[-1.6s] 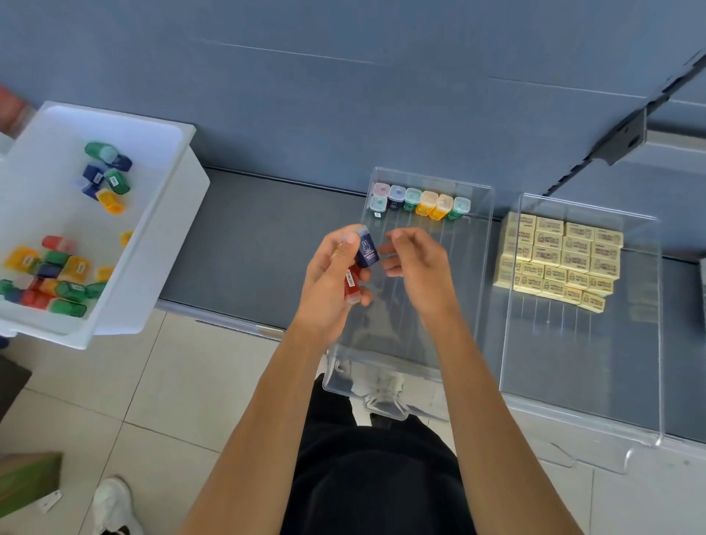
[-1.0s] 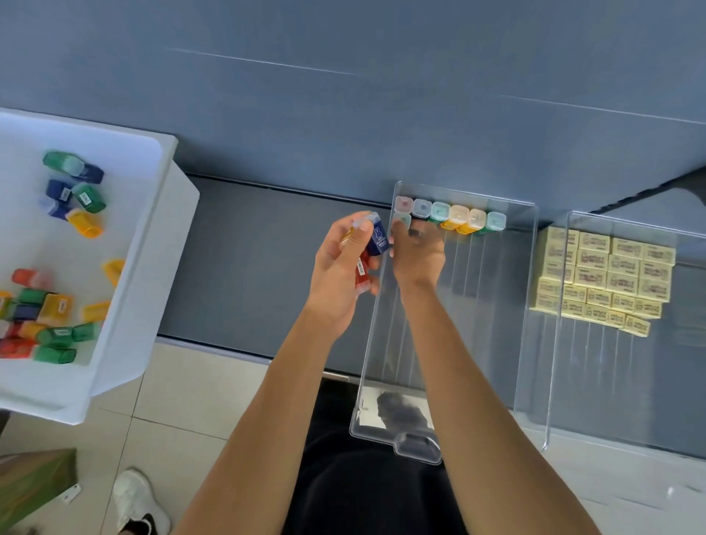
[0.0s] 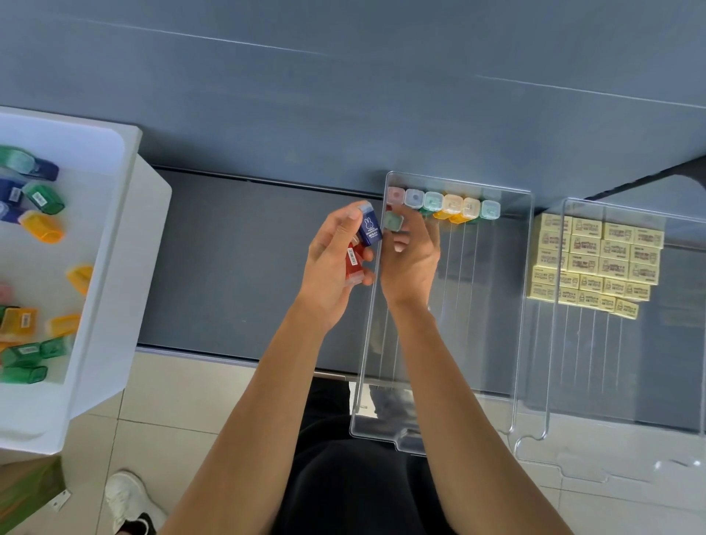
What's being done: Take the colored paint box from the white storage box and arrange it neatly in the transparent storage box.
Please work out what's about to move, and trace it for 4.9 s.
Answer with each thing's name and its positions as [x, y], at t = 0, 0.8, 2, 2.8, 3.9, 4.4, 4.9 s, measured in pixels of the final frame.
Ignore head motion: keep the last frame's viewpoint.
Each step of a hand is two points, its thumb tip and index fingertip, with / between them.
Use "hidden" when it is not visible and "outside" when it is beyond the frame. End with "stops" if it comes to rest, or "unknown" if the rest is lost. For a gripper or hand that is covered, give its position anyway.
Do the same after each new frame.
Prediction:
dark blue paint box: [368, 224] [392, 244] [410, 218] stops
yellow paint box: hidden hidden [353, 222] [391, 256] [467, 301] [445, 270] [447, 246]
red paint box: [353, 263] [367, 286] [349, 271] [389, 303] [398, 352] [403, 299] [392, 268]
red paint box: hidden hidden [361, 247] [401, 281] [420, 345] hidden hidden
left hand: [358, 214]/[371, 210] [376, 228]/[400, 218] [358, 226]/[368, 215] [377, 241]/[404, 253] [400, 302]/[418, 344] [427, 273]/[431, 266] [405, 235]/[415, 234]
right hand: [391, 231]/[392, 207] [411, 240]/[399, 236] [411, 231]/[421, 209] [425, 262]/[424, 263] [467, 302]/[456, 283] [468, 256]/[436, 299] [450, 250]/[443, 250]

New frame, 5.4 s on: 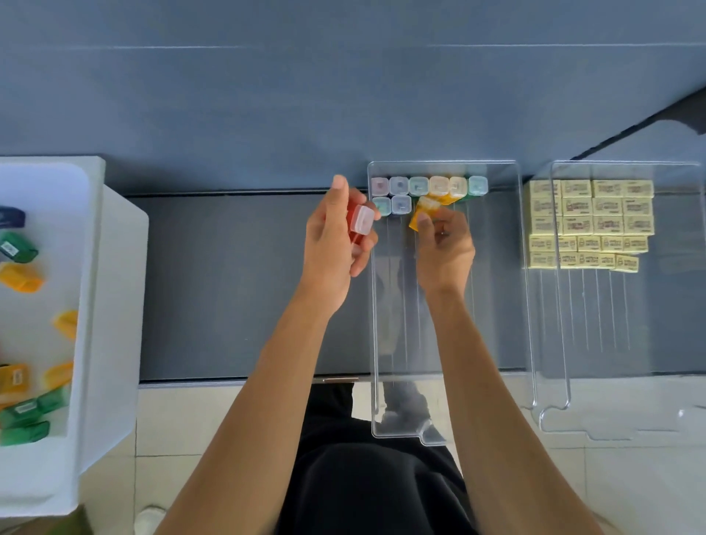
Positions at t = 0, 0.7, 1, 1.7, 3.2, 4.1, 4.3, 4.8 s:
red paint box: [360, 220] [350, 214] [371, 233] [460, 282] [440, 210] [438, 220] [432, 216] [436, 207]
red paint box: hidden hidden [367, 255] hidden [410, 241] [406, 249] [404, 243] [407, 239]
left hand: [337, 179]/[365, 209] [330, 176]/[357, 196] [351, 190]/[385, 225] [448, 256]/[475, 264] [392, 211]/[432, 243] [392, 221]/[430, 250] [391, 217]/[427, 242] [386, 214]/[431, 238]
right hand: [423, 216]/[426, 222] [417, 220]/[425, 208] [430, 236]/[420, 237] [457, 308]/[461, 287] [445, 215]/[451, 207] [443, 232]/[441, 218] [437, 224]/[450, 209] [443, 219]/[453, 210]

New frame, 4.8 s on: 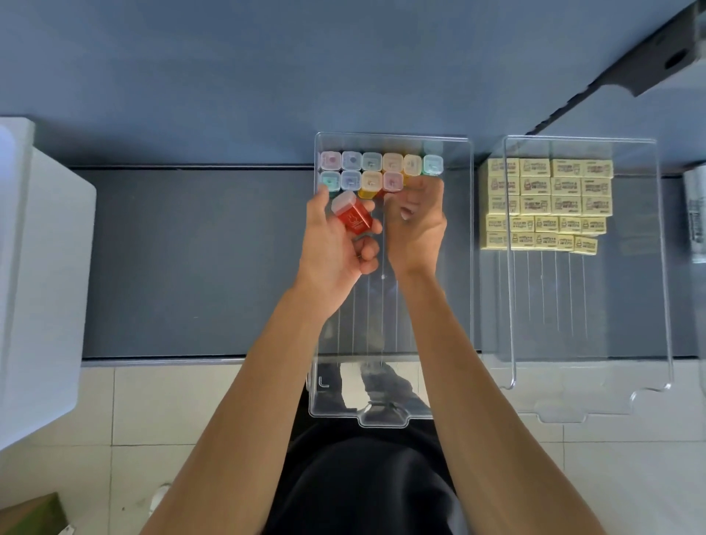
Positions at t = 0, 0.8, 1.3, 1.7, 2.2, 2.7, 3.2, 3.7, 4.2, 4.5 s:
red paint box: [352, 213] [372, 254] [372, 254] [383, 236] [416, 213] [417, 190] [414, 185] [414, 185] [415, 192] [415, 192]
left hand: [330, 186]/[375, 212] [354, 232]/[386, 261] [357, 231]/[381, 254] [380, 245]/[396, 251] [401, 231]/[398, 194] [350, 209]/[372, 191] [354, 213]/[372, 199] [352, 211]/[371, 201] [351, 225]/[368, 189] [296, 330]/[298, 268]
right hand: [397, 197]/[407, 187] [393, 223]/[400, 190] [391, 229]/[393, 198] [395, 253]/[393, 245] [422, 225]/[420, 215] [416, 206]/[416, 189] [409, 198]/[417, 189] [397, 197]/[419, 191] [382, 233]/[384, 214] [349, 309]/[348, 267]

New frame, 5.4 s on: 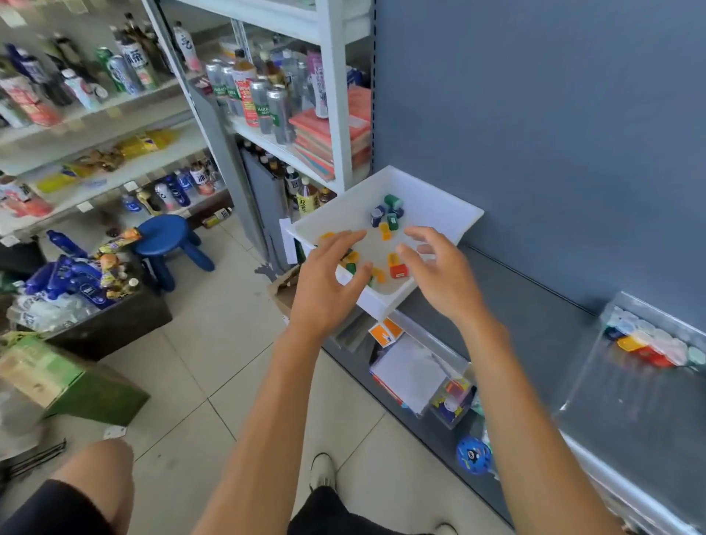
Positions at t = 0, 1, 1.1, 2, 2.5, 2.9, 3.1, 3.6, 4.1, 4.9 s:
yellow paint box: hidden [347, 245] [347, 245] [347, 245] [357, 242] [359, 246] [361, 245] [362, 230] [357, 216] [346, 221]
left hand: [368, 262]/[366, 236] [346, 249]/[356, 223] [346, 267]/[359, 237] [334, 266]/[361, 255] [345, 260]/[369, 251] [356, 264]/[371, 252] [358, 261]/[372, 251] [364, 246]/[371, 237] [376, 208]/[376, 213] [385, 211]/[381, 219]
right hand: [401, 246]/[401, 230] [371, 217]/[380, 213] [375, 225]/[383, 223] [388, 246]/[406, 247] [392, 250]/[407, 251] [396, 251]/[407, 251] [397, 252]/[407, 252] [396, 251]/[404, 252] [392, 239]/[401, 234] [389, 235]/[394, 231]

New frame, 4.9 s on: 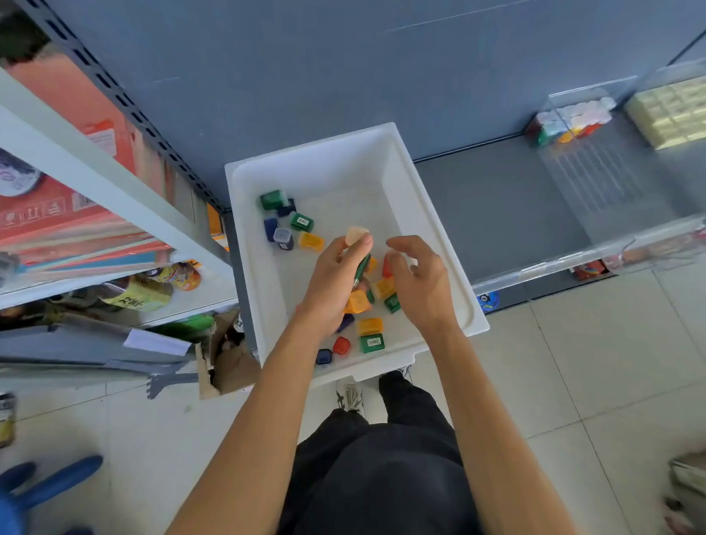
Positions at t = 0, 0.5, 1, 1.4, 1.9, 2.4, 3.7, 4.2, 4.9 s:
yellow paint box: [355, 238] [521, 255] outside outside outside [678, 114] [625, 116] stops
green paint box: [362, 268] [498, 291] outside outside outside [687, 144] hidden [640, 132] [633, 144]
yellow paint box: [356, 302] [490, 332] outside outside outside outside [654, 142] [664, 142] [656, 154]
red paint box: hidden hidden hidden hidden hidden [669, 128] [613, 129] hidden hidden
left hand: [369, 235]/[372, 248] [533, 248]/[526, 274] outside outside outside [680, 114]/[698, 105] [629, 112]/[632, 117] [638, 104]/[643, 117] [634, 117]/[627, 139]
right hand: [399, 254]/[388, 242] [528, 273]/[520, 263] outside outside outside [703, 98]/[689, 98] [643, 123]/[642, 106] [651, 121]/[650, 112] [652, 128]/[632, 113]

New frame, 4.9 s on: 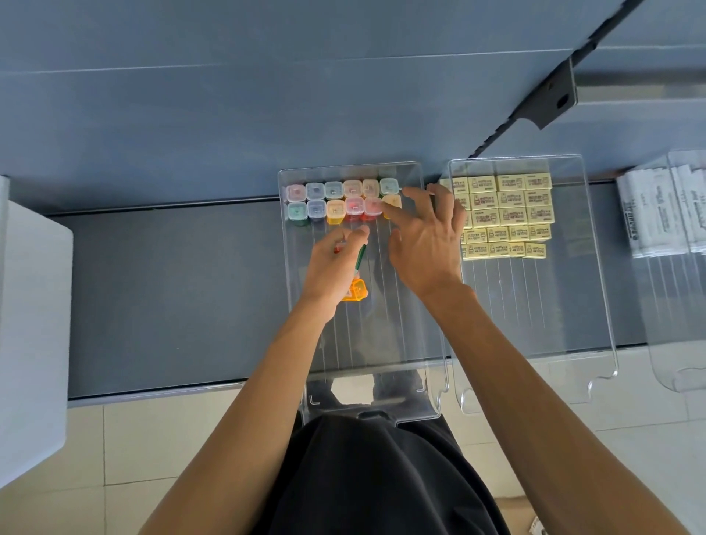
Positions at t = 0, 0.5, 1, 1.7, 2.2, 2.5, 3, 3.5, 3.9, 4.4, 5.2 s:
green paint box: [361, 257] [356, 259] [357, 260] [359, 266] [349, 275] [350, 263] [336, 261] [320, 249] [315, 250] [300, 229] [268, 236]
yellow paint box: [355, 289] [351, 293] [351, 292] [354, 297] [341, 307] [325, 304] [275, 278] [259, 284] [251, 265] [242, 269] [262, 266]
red paint box: hidden hidden hidden hidden hidden [320, 279] [260, 258] [237, 260] [228, 260] [223, 261] [241, 244]
left hand: [363, 225]/[363, 246] [359, 229]/[359, 249] [359, 229]/[360, 248] [357, 225]/[368, 252] [344, 237]/[347, 252] [307, 230]/[319, 257] [255, 224]/[270, 238] [238, 231]/[249, 246] [215, 230]/[235, 237] [221, 235]/[230, 242] [230, 218]/[253, 225]
right hand: [402, 236]/[386, 209] [397, 232]/[391, 198] [393, 231]/[398, 204] [392, 246]/[393, 219] [342, 272]/[348, 261] [359, 265]/[342, 241] [328, 257]/[317, 240] [325, 232]/[318, 253] [317, 246]/[317, 235] [304, 238]/[311, 219] [262, 254]/[267, 250]

